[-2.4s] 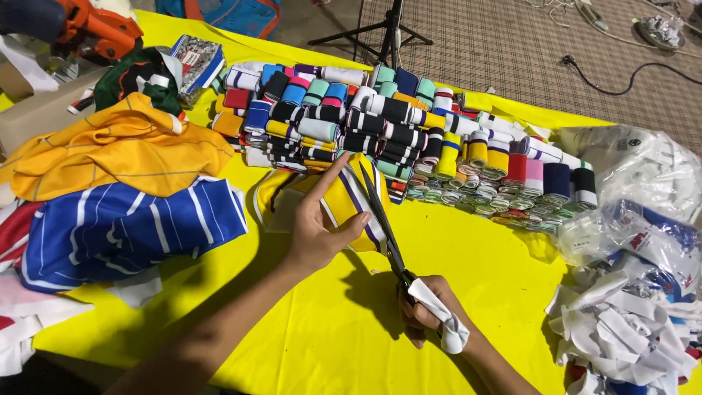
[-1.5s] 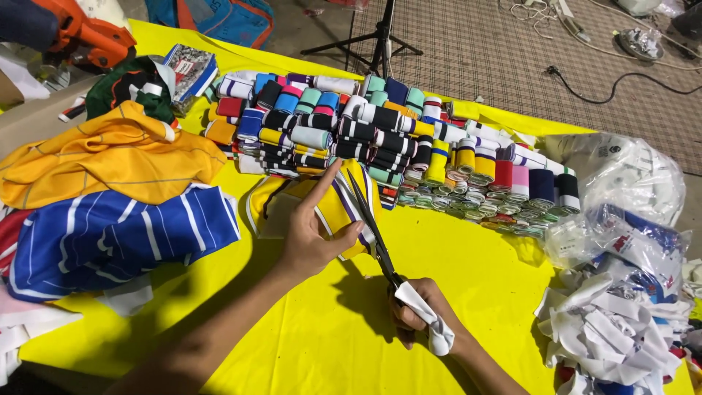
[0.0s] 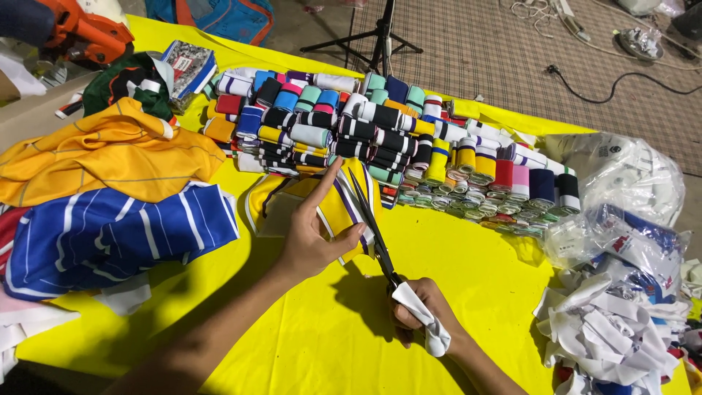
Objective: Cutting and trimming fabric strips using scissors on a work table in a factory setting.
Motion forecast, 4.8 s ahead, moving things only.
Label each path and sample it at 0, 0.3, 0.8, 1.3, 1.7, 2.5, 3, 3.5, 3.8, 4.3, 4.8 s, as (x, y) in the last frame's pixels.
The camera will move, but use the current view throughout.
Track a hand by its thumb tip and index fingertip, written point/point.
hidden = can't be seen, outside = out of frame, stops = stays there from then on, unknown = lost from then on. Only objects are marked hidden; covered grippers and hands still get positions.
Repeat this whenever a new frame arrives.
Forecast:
left hand: (363, 229)/(340, 161) (363, 229)/(340, 162) (363, 230)/(340, 162) (350, 209)/(339, 161) (349, 212)/(337, 159) (361, 226)/(338, 161) (362, 228)/(339, 162) (361, 229)/(339, 162) (358, 224)/(340, 159) (347, 209)/(325, 152) (355, 224)/(343, 162)
right hand: (391, 306)/(408, 319) (394, 304)/(414, 319) (389, 308)/(408, 317) (389, 308)/(409, 317) (387, 309)/(407, 319) (388, 310)/(407, 317) (399, 311)/(410, 317) (393, 311)/(414, 321) (404, 317)/(415, 323) (388, 305)/(416, 322) (390, 308)/(411, 323)

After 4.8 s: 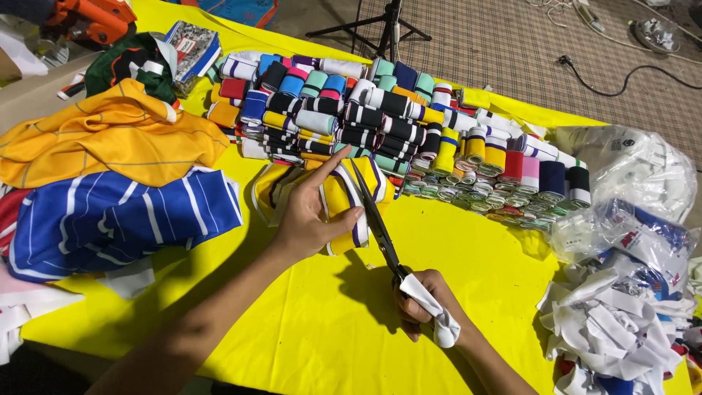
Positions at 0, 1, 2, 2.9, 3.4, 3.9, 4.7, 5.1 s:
left hand: (360, 213)/(349, 149) (360, 214)/(349, 150) (358, 204)/(349, 149) (360, 208)/(345, 146) (361, 210)/(348, 147) (339, 178)/(322, 140) (361, 206)/(342, 148) (364, 209)/(341, 148)
right hand: (394, 298)/(414, 314) (399, 304)/(421, 312) (392, 308)/(417, 314) (398, 301)/(411, 312) (415, 314)/(415, 315) (400, 309)/(413, 316) (392, 298)/(405, 311) (383, 296)/(406, 309)

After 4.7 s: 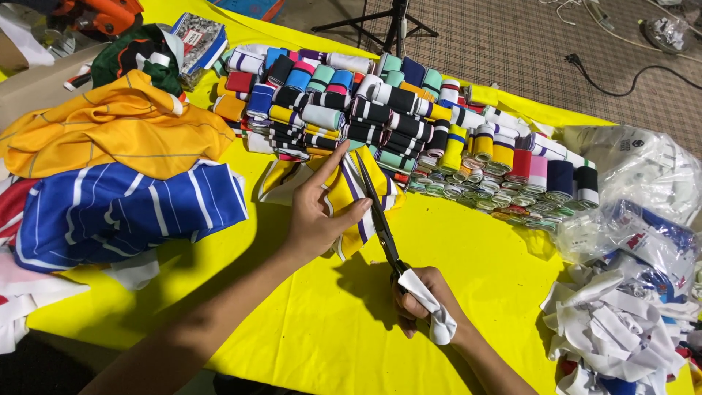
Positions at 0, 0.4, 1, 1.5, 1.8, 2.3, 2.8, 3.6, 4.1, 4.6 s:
left hand: (367, 203)/(348, 144) (369, 206)/(348, 144) (371, 212)/(349, 145) (374, 215)/(350, 143) (375, 217)/(350, 143) (374, 219)/(352, 144) (347, 175)/(350, 146) (357, 208)/(356, 147) stops
right hand: (396, 296)/(408, 308) (387, 293)/(410, 307) (397, 299)/(418, 311) (389, 292)/(417, 309) (391, 294)/(417, 308) (413, 300)/(420, 308) (403, 293)/(424, 309) (394, 300)/(414, 308) (398, 300)/(417, 307) (400, 302)/(419, 310)

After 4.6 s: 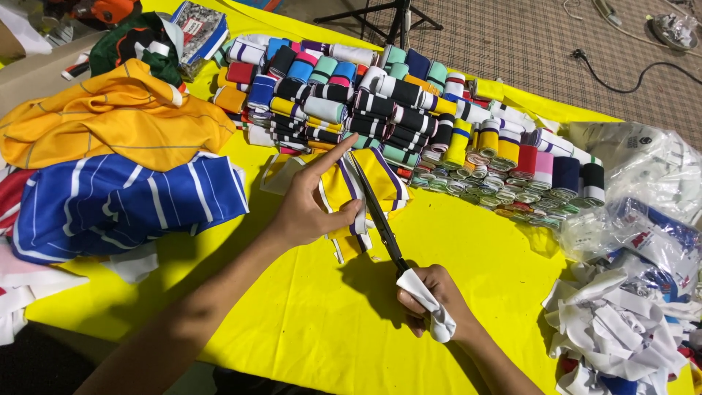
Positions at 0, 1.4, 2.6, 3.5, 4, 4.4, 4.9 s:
black scissors with white cloth-wrapped handle: (394, 250) (388, 229) stops
yellow fabric strip with white and purple stripes: (349, 188) (345, 175) (345, 177) (343, 176) (337, 170) stops
left hand: (361, 205)/(358, 141) (355, 190)/(343, 119) (357, 189)/(338, 123) (348, 169)/(337, 118) (344, 175)/(332, 117) (351, 185)/(335, 119) (352, 186)/(335, 121)
right hand: (401, 298)/(420, 306) (384, 269)/(410, 281) (384, 272)/(407, 286) (401, 279)/(410, 287) (387, 275)/(410, 286) (393, 274)/(406, 284) (395, 278)/(406, 288)

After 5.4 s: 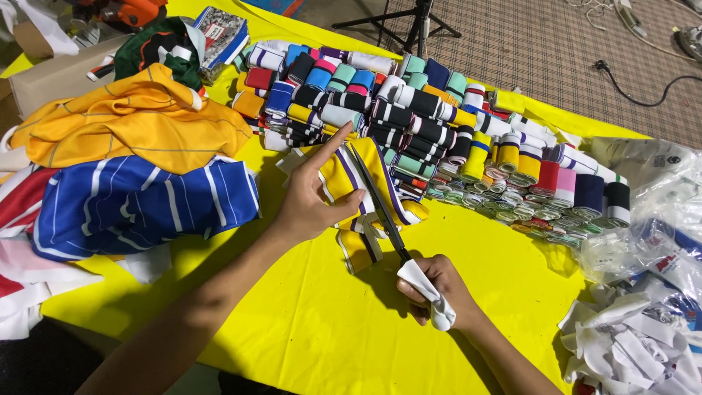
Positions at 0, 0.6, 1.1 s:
left hand: (364, 194)/(352, 127) (356, 178)/(348, 123) (362, 187)/(358, 130)
right hand: (394, 286)/(410, 299) (404, 281)/(424, 297) (407, 290)/(421, 302)

